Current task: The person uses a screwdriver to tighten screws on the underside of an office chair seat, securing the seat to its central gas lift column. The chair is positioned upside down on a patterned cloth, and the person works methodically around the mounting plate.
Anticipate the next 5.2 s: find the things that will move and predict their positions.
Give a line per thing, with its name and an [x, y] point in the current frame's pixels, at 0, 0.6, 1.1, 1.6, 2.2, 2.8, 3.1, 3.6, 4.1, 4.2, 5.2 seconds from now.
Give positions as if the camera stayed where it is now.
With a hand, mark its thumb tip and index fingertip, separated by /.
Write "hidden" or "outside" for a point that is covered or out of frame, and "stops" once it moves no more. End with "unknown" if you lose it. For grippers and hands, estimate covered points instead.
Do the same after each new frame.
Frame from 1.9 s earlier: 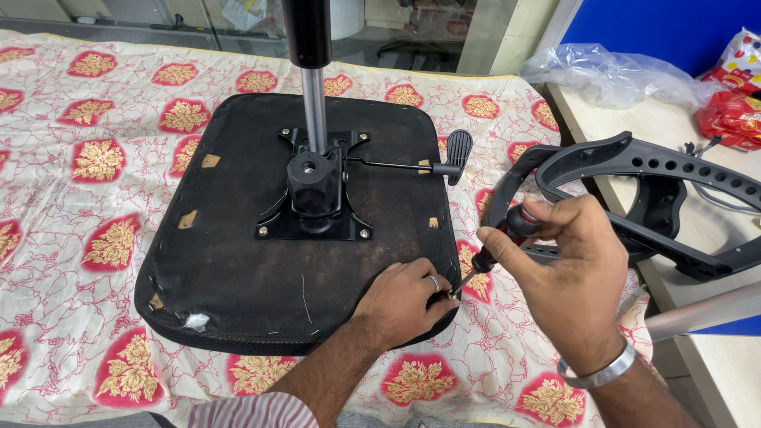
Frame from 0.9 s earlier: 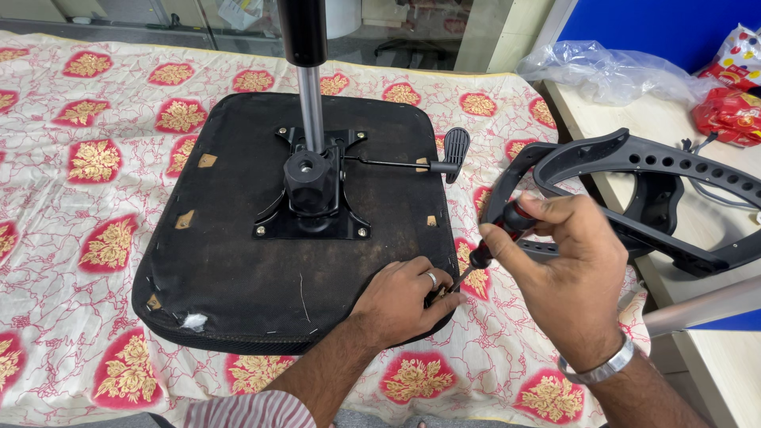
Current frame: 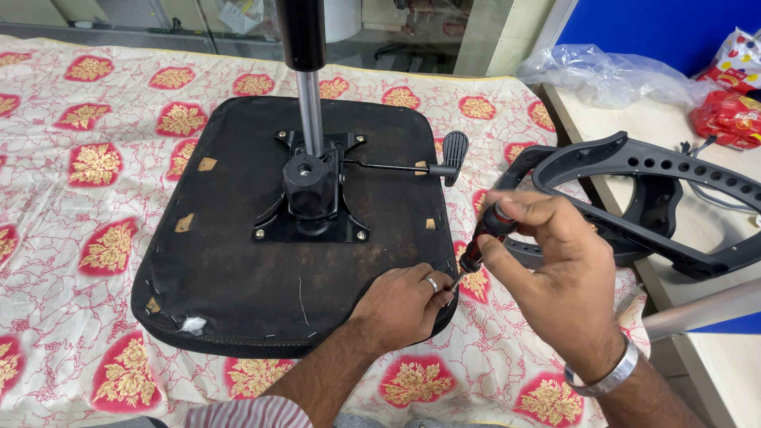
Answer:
red and black screwdriver: [482, 241] [486, 240] [485, 247] [485, 243] [493, 244] [486, 244] [482, 241] [489, 240] [476, 250] [481, 249] [478, 257]
right hand: [482, 243]/[508, 217] [483, 233]/[516, 213] [478, 233]/[515, 214] [482, 236]/[519, 213] [486, 227]/[531, 210] [481, 235]/[511, 217] [477, 239]/[510, 215] [489, 235]/[533, 218] [470, 248]/[504, 222] [469, 240]/[512, 223] [468, 254]/[507, 230]

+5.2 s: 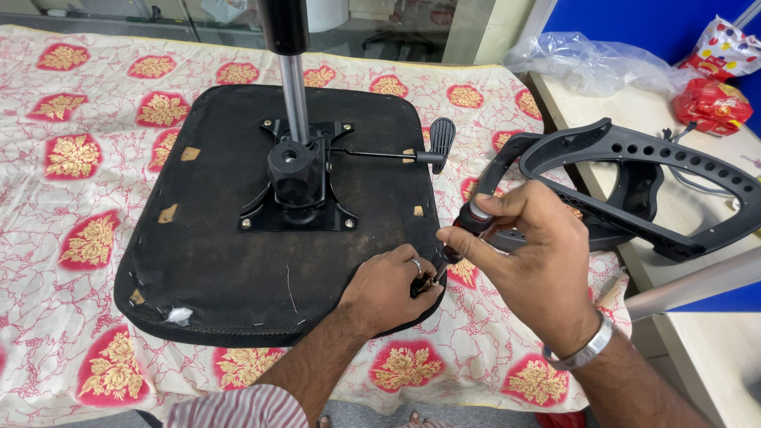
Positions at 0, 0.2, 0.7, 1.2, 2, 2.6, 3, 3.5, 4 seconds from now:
red and black screwdriver: [460, 238] [457, 228] [463, 230] [454, 220] [460, 216] [477, 232] [476, 229] [467, 226] [477, 231]
right hand: [451, 235]/[488, 211] [456, 233]/[484, 200] [450, 223]/[492, 207] [451, 230]/[481, 202] [461, 220]/[489, 194] [472, 216]/[506, 200] [472, 218]/[505, 203] [475, 219]/[493, 191] [471, 213]/[509, 200]

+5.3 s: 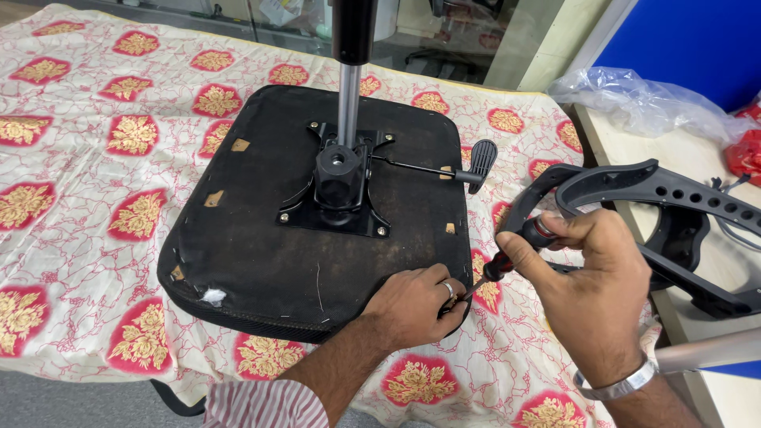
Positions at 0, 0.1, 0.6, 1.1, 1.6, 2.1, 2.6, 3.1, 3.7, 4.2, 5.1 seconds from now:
left hand: [461, 309]/[454, 300] [462, 308]/[453, 299] [462, 306]/[452, 298] [463, 306]/[457, 298] [465, 311]/[457, 296] [467, 304]/[458, 293] [502, 294]/[477, 252] [502, 284]/[493, 237] [497, 274]/[498, 221] [499, 280]/[497, 221] [512, 285]/[495, 224]
right hand: [506, 239]/[549, 225] [501, 246]/[537, 223] [504, 239]/[540, 222] [513, 241]/[544, 224] [511, 243]/[548, 229] [509, 242]/[540, 224] [498, 245]/[534, 235] [517, 236]/[542, 222] [514, 242]/[533, 214] [510, 231]/[537, 215] [504, 239]/[539, 228]

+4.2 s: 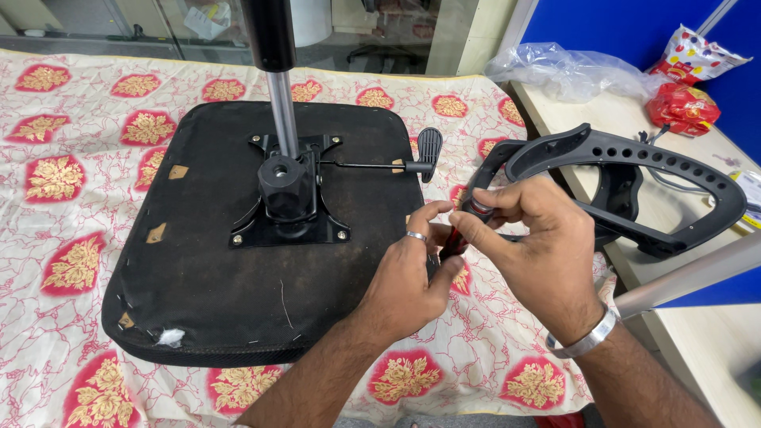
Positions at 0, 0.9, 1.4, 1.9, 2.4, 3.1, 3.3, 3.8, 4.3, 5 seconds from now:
left hand: [458, 265]/[446, 209] [470, 268]/[444, 212] [452, 260]/[446, 236] [451, 259]/[448, 233] [451, 268]/[440, 247] [411, 295]/[408, 274] [413, 293]/[408, 276] [400, 285]/[407, 277] [419, 300]/[409, 283] [424, 302]/[407, 282]

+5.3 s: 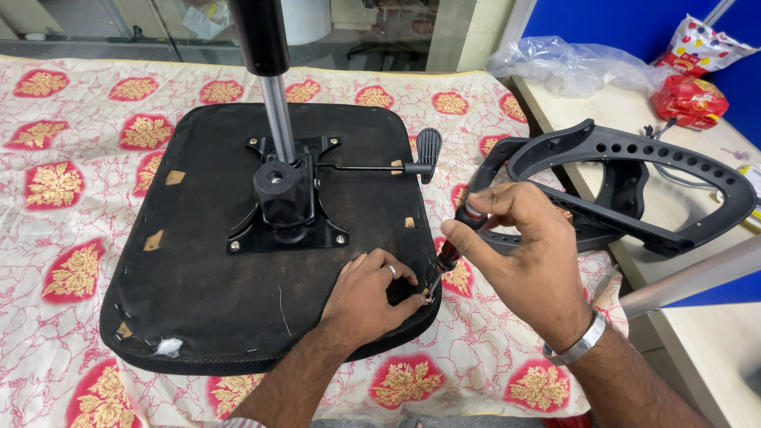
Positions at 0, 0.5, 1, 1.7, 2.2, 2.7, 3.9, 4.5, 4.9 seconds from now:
right hand: [452, 232]/[482, 212] [452, 233]/[474, 216] [444, 225]/[474, 211] [446, 221]/[475, 215] [451, 226]/[475, 211] [449, 228]/[473, 211] [452, 225]/[485, 217] [447, 225]/[463, 205] [449, 222]/[473, 212]

